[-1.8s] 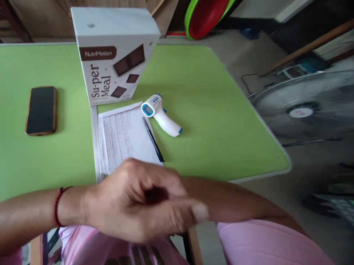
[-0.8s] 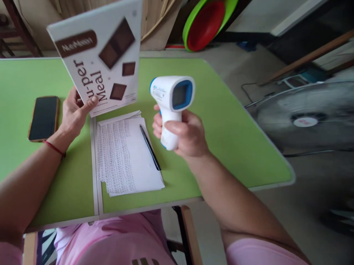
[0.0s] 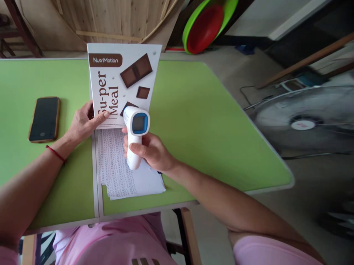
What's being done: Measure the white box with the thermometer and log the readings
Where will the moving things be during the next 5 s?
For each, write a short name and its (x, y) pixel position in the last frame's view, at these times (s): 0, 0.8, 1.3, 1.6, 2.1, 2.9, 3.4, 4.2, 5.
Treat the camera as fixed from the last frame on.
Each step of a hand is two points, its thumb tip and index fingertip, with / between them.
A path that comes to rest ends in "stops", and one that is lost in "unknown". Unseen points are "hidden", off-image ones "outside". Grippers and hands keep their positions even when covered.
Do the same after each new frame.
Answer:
white NutriMotion Super Meal box: (123, 86) (123, 86) (124, 87) (120, 83) (114, 77) (117, 76) stops
white and blue infrared thermometer: (136, 132) (137, 132) (136, 133) (139, 136) (147, 128) (160, 124) (169, 118) (157, 119) (156, 121)
black pen: (159, 172) (159, 172) (159, 172) (159, 172) (159, 172) (159, 172) (159, 172) (159, 172) (157, 143)
left hand: (109, 114)/(105, 110) (111, 114)/(105, 111) (113, 116)/(106, 107) (109, 112)/(104, 108) (94, 106)/(83, 91) (134, 199)/(135, 164) (143, 197)/(131, 164) (135, 193)/(132, 154) (137, 195)/(133, 153)
right hand: (128, 148)/(130, 144) (130, 147)/(130, 144) (128, 151)/(131, 143) (131, 157)/(135, 145) (141, 140)/(136, 133) (145, 143)/(150, 130) (156, 129)/(155, 128) (152, 126)/(157, 119) (150, 137)/(149, 120)

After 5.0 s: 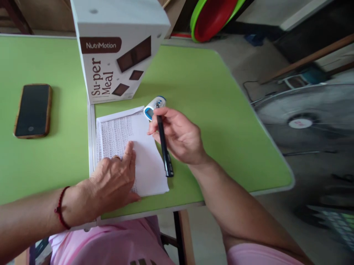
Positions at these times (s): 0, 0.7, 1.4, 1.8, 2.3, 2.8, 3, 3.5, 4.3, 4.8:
black pen: (164, 144) (177, 137) (171, 140) (169, 140) (170, 140) (171, 139) (171, 139) (172, 139) (175, 137) (177, 137)
right hand: (155, 136)/(153, 116) (142, 136)/(144, 136) (137, 137)/(141, 141) (137, 138)/(141, 141) (137, 138)/(142, 142) (138, 138)/(142, 142) (139, 137)/(142, 141) (139, 136)/(143, 141) (143, 134)/(146, 140) (145, 134)/(147, 139)

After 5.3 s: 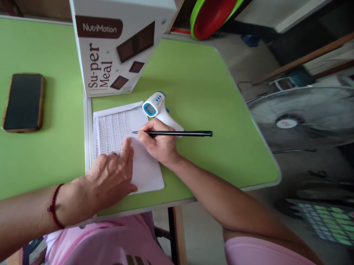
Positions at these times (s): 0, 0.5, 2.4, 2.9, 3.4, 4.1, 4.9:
white NutriMotion Super Meal box: (120, 46) (120, 46) hidden (120, 36) (135, 66) (139, 67) (139, 67)
white and blue infrared thermometer: (160, 112) (160, 112) (158, 110) (209, 103) (147, 127) stops
black pen: (173, 133) (172, 133) (147, 171) stops
right hand: (140, 130)/(143, 135) (140, 131)/(143, 135) (153, 124)/(162, 117) (185, 129)/(174, 111) (137, 145)/(133, 135) (141, 140)/(134, 131) (135, 148)/(138, 137)

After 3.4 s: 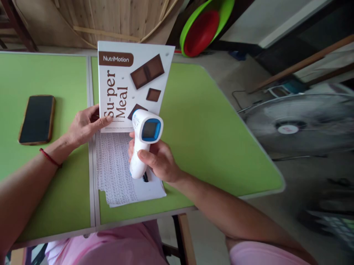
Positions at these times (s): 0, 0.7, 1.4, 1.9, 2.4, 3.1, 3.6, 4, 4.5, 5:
white NutriMotion Super Meal box: (133, 88) (135, 89) (136, 89) (115, 78) (118, 79) stops
white and blue infrared thermometer: (144, 138) (148, 138) (146, 139) (162, 129) (163, 125) (155, 127) stops
black pen: (145, 177) (145, 177) (145, 177) (145, 177) (145, 177) (145, 177) (143, 157) (161, 149) (175, 140) (167, 148)
left hand: (115, 119)/(112, 118) (116, 123)/(112, 118) (116, 122)/(112, 113) (100, 112)/(85, 89) (109, 120)/(99, 121) (138, 207)/(130, 165) (134, 198)/(131, 162) (131, 192)/(131, 161) (132, 194)/(132, 160) (134, 191)/(132, 160)
right hand: (137, 154)/(134, 145) (140, 150)/(134, 142) (135, 157)/(138, 147) (146, 143)/(152, 135) (148, 138)/(156, 133) (150, 136)/(160, 135) (136, 145)/(135, 142) (153, 142)/(148, 122) (146, 137)/(143, 138) (139, 144)/(143, 150)

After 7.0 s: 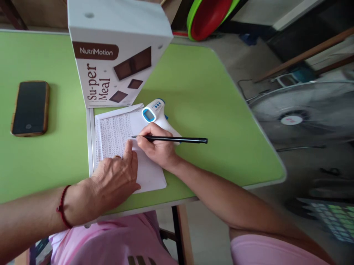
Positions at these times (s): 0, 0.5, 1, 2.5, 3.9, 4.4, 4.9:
white NutriMotion Super Meal box: (118, 60) (118, 60) (118, 60) (118, 60) (118, 60) (105, 47) (90, 34)
white and blue infrared thermometer: (159, 118) (159, 118) (159, 118) (159, 118) (159, 118) (158, 116) (179, 100)
black pen: (170, 138) (170, 138) (170, 138) (172, 136) (147, 143) stops
left hand: (134, 185)/(132, 154) (134, 185)/(130, 155) (134, 185)/(130, 155) (133, 184)/(132, 154) (88, 95)/(75, 105) unknown
right hand: (138, 135)/(144, 142) (139, 134)/(144, 141) (139, 135)/(145, 141) (141, 133)/(145, 139) (147, 126)/(138, 124) (152, 125)/(160, 107) (165, 114)/(169, 107)

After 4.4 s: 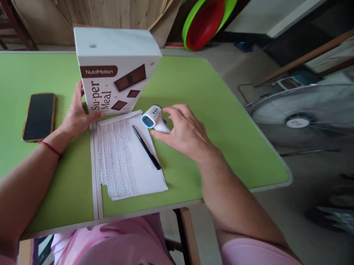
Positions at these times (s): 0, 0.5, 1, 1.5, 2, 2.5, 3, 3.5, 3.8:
white NutriMotion Super Meal box: (106, 64) (95, 54) (121, 82) (125, 84) (126, 83) (128, 86) (108, 75) (119, 75) (119, 75)
white and blue infrared thermometer: (157, 121) (174, 107) (145, 132) (141, 135) (142, 134) (141, 138) (168, 123) (169, 121) (156, 120)
right hand: (152, 130)/(159, 113) (162, 119)/(166, 113) (138, 145)/(136, 139) (134, 151)/(134, 143) (138, 148)/(129, 136) (132, 155)/(133, 146) (153, 136)/(161, 130) (155, 134)/(162, 133) (149, 133)/(158, 129)

